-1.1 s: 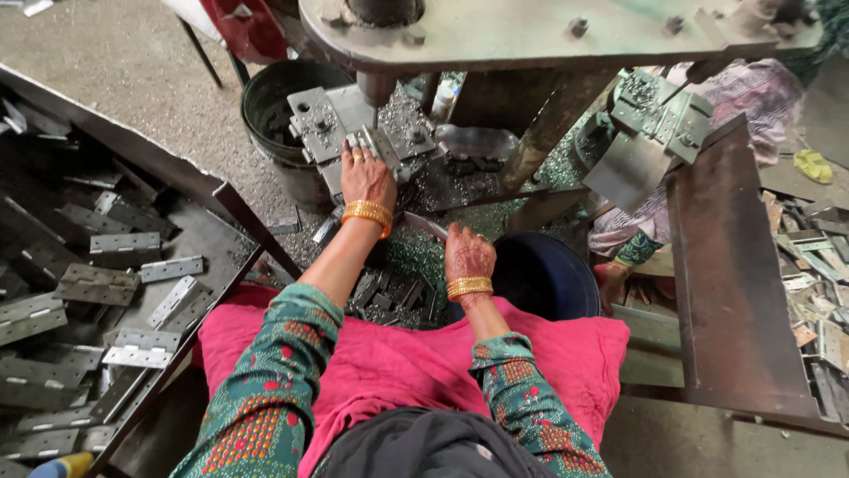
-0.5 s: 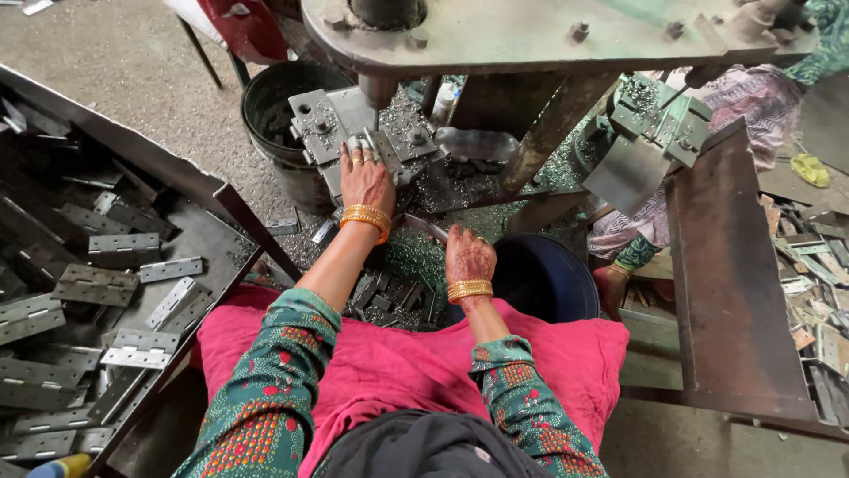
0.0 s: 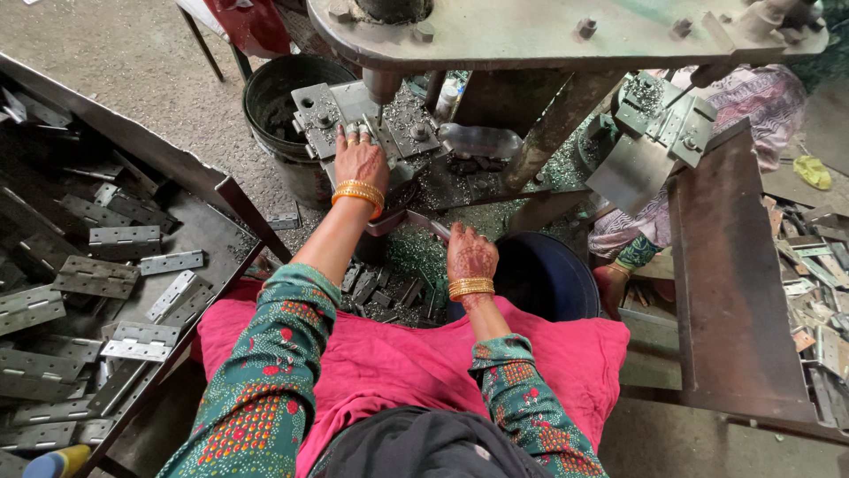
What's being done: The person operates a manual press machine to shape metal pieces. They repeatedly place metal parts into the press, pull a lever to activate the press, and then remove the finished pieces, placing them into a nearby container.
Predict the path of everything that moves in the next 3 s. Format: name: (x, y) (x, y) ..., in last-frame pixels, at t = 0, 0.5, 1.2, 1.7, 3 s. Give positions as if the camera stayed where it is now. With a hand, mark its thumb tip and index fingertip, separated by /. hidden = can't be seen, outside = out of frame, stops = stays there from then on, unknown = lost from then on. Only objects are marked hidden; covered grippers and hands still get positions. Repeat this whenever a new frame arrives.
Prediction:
right hand: (460, 238)/(461, 234) (460, 238)/(461, 235) (460, 242)/(461, 235) (449, 260)/(459, 252) (460, 254)/(458, 246)

